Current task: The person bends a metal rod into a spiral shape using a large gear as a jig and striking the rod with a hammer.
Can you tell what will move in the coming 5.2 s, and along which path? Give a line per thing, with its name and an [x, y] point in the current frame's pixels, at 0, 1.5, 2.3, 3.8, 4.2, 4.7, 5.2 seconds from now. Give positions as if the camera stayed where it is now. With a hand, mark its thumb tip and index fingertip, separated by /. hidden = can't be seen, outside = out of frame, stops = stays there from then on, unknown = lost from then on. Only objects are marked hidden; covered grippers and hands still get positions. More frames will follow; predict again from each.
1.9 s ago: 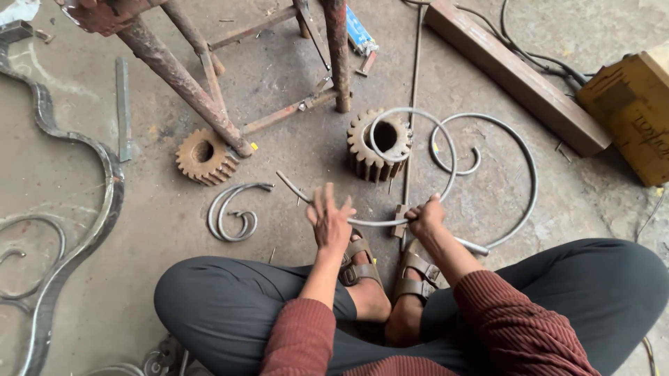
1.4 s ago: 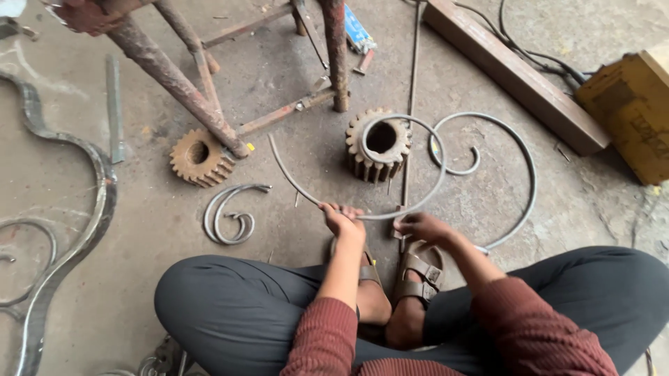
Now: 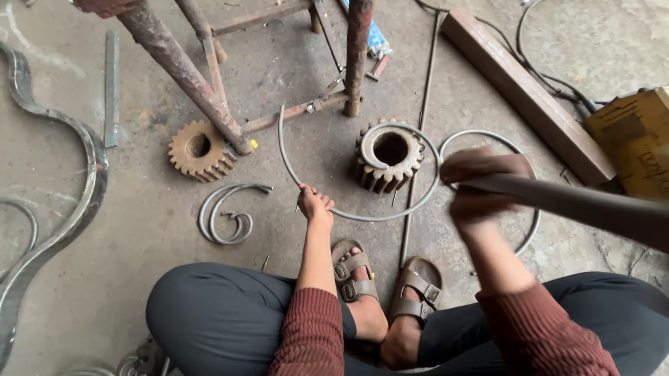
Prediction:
hammer with metal handle: [565, 201] [410, 161] [415, 140] [451, 241] stops
spiral metal rod: [422, 201] [419, 221] [415, 202] [437, 165] [430, 179] [430, 177] [433, 182]
left hand: [300, 185]/[313, 194] [303, 194]/[316, 204] [304, 195]/[317, 198] [337, 178]/[336, 173] [337, 182]/[337, 175] [335, 182]/[335, 177] [338, 181]/[341, 176]
right hand: [505, 200]/[479, 171] [415, 173]/[426, 175] [419, 166]/[428, 182] [453, 242]/[450, 252] stops

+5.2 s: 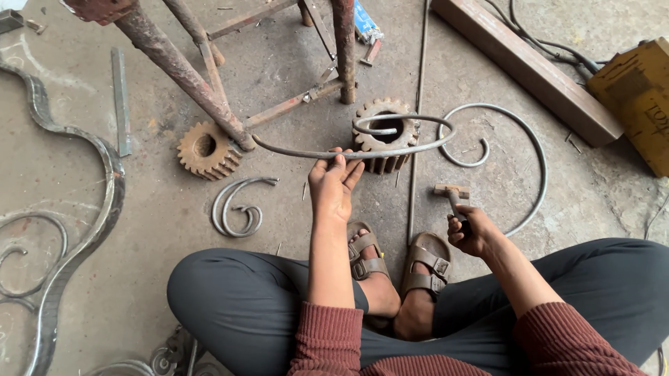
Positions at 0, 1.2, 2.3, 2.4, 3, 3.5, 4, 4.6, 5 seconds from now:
hammer with metal handle: [456, 207] [401, 141] [602, 36] [580, 81] [589, 28] [439, 124] [444, 205] [428, 209] [426, 206]
spiral metal rod: [429, 145] [429, 159] [426, 189] [428, 183] [417, 180] [410, 181] [415, 148] [422, 152] [422, 148]
left hand: [337, 154]/[339, 150] [305, 162]/[317, 170] [306, 184]/[316, 191] [308, 182]/[317, 189] [300, 181]/[312, 187] [299, 182]/[309, 187] [320, 153]/[321, 154] [329, 160]/[331, 159] [328, 161]/[331, 156]
right hand: [457, 206]/[452, 216] [404, 153]/[416, 158] [503, 76]/[490, 73] [438, 97]/[437, 95] [489, 73]/[478, 73] [451, 155]/[451, 176] [452, 215]/[455, 229] [435, 213]/[433, 225] [433, 212]/[431, 225]

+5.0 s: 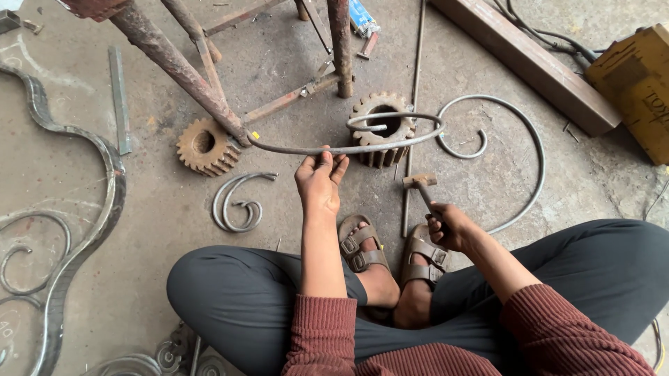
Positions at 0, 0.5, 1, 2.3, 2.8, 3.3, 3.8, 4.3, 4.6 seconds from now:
left hand: [327, 153]/[330, 148] [331, 151]/[335, 146] [330, 157]/[332, 152] [330, 156]/[333, 151] [328, 155]/[323, 151] [328, 156]/[311, 147] stops

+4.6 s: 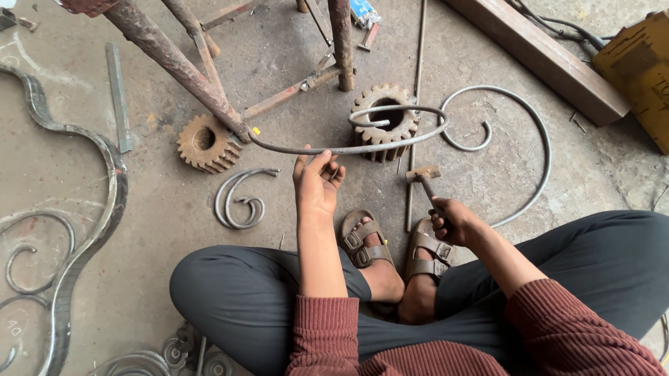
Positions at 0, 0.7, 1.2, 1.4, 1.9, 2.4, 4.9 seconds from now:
hammer with metal handle: [430, 192] [431, 196] [435, 211] stops
spiral metal rod: [423, 137] [425, 140] [414, 189] [417, 195] [520, 143] [494, 100] hidden
left hand: [326, 154]/[309, 145] [330, 155]/[312, 143] [294, 162]/[318, 181] [360, 156]/[373, 184] [531, 138]/[505, 131] [383, 155]/[380, 145] [233, 361]/[207, 367]
right hand: [436, 198]/[436, 211] [431, 208]/[432, 218] [425, 195]/[436, 196] [458, 166]/[461, 163] [567, 121]/[578, 128] [562, 167]/[567, 183] unknown

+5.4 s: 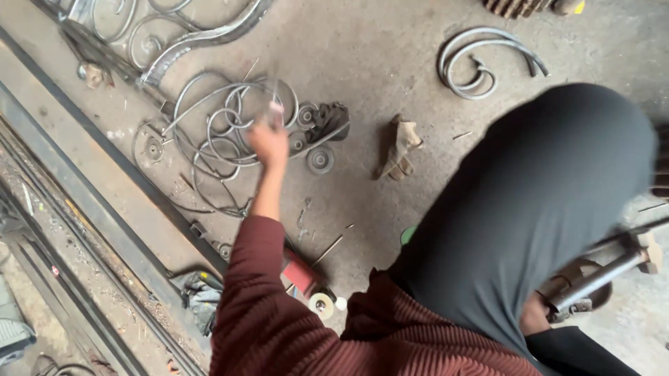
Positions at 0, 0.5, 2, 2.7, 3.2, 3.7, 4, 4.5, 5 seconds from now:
hammer with metal handle: [601, 278] [601, 278] [601, 278] [601, 278] [601, 278] [601, 278] [608, 309] [650, 320] hidden
spiral metal rod: [261, 99] outside outside outside outside [618, 158] outside [651, 143] [659, 149]
left hand: [282, 116]/[273, 121] outside outside [635, 172]/[621, 195] outside [620, 143]/[611, 172] outside/[656, 170] [648, 134]/[644, 162] [656, 141]/[656, 166]

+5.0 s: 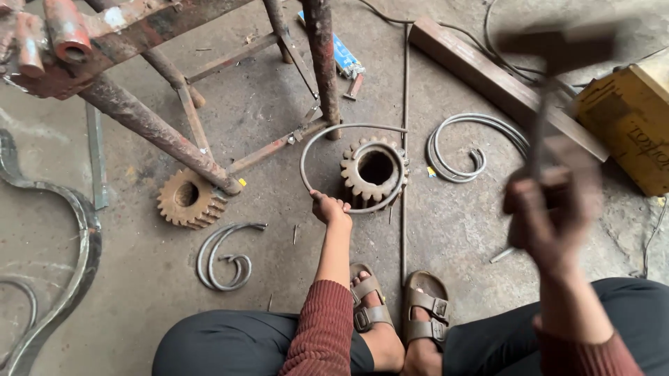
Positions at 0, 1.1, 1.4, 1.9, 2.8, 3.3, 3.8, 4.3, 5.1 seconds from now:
hammer with metal handle: [544, 115] [388, 164] [605, 64] [406, 155] [442, 127] [427, 193] [448, 244] [489, 339] [489, 339]
spiral metal rod: [316, 194] [315, 192] [312, 196] [316, 190] [312, 191] [320, 188] [388, 185] [459, 255] [482, 278]
left hand: [310, 192]/[326, 201] [313, 187]/[323, 188] [310, 188]/[322, 193] [311, 189]/[324, 195] [311, 188]/[323, 192] [314, 187]/[326, 188] [389, 186]/[390, 191] [459, 269]/[436, 276] [478, 339]/[459, 336]
right hand: [521, 185]/[528, 162] [415, 174]/[423, 182] [554, 142]/[542, 165] [418, 189]/[427, 203] [458, 171]/[459, 186] [435, 220]/[442, 236] [432, 258]/[435, 269] [519, 236]/[461, 217] [524, 239]/[444, 230]

